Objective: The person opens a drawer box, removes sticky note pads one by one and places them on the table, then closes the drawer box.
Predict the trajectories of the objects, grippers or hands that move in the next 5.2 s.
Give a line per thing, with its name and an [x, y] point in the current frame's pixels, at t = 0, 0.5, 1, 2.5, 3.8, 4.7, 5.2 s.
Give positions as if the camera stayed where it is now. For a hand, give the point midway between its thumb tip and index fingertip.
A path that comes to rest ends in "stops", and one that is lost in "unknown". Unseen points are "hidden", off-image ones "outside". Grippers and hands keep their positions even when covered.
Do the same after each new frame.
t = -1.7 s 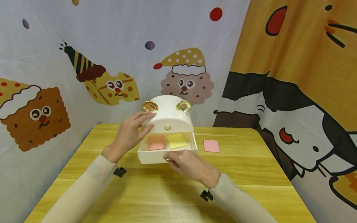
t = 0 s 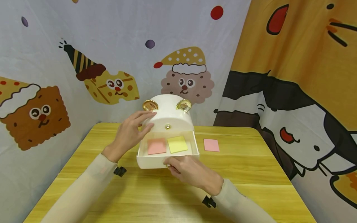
white drawer with gold knob: [168, 154] [168, 155] [168, 156] [168, 159] stops
right hand: [168, 168] [168, 169] [168, 171] [169, 177] [168, 178] [170, 171] [169, 160]

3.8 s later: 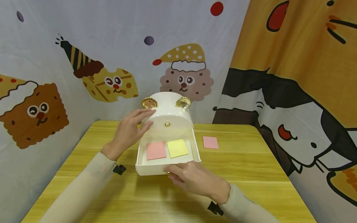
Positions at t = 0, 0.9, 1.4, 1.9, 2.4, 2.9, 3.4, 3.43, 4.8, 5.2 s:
right hand: [168, 175] [170, 168] [169, 158] [168, 150] [167, 146] [167, 142] [164, 139] [163, 139] [153, 150] [154, 151]

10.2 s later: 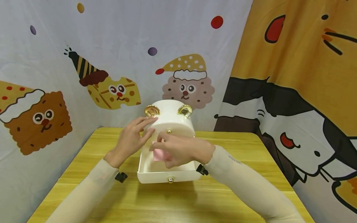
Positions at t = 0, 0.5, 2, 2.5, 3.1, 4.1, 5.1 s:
pink sticky note pad: [162, 154] [166, 155] [181, 154] [187, 150] [197, 147] [210, 146] [221, 148]
right hand: [160, 157] [163, 158] [177, 158] [184, 154] [193, 150] [206, 148] [218, 150]

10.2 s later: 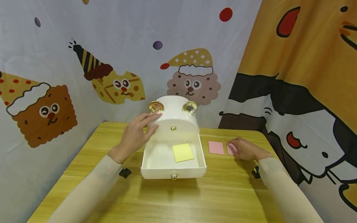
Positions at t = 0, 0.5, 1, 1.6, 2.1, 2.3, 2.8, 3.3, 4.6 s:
right hand: [232, 150] [231, 147] [232, 146] [227, 144] [224, 143] [221, 143] [217, 142] [213, 141] [202, 140]

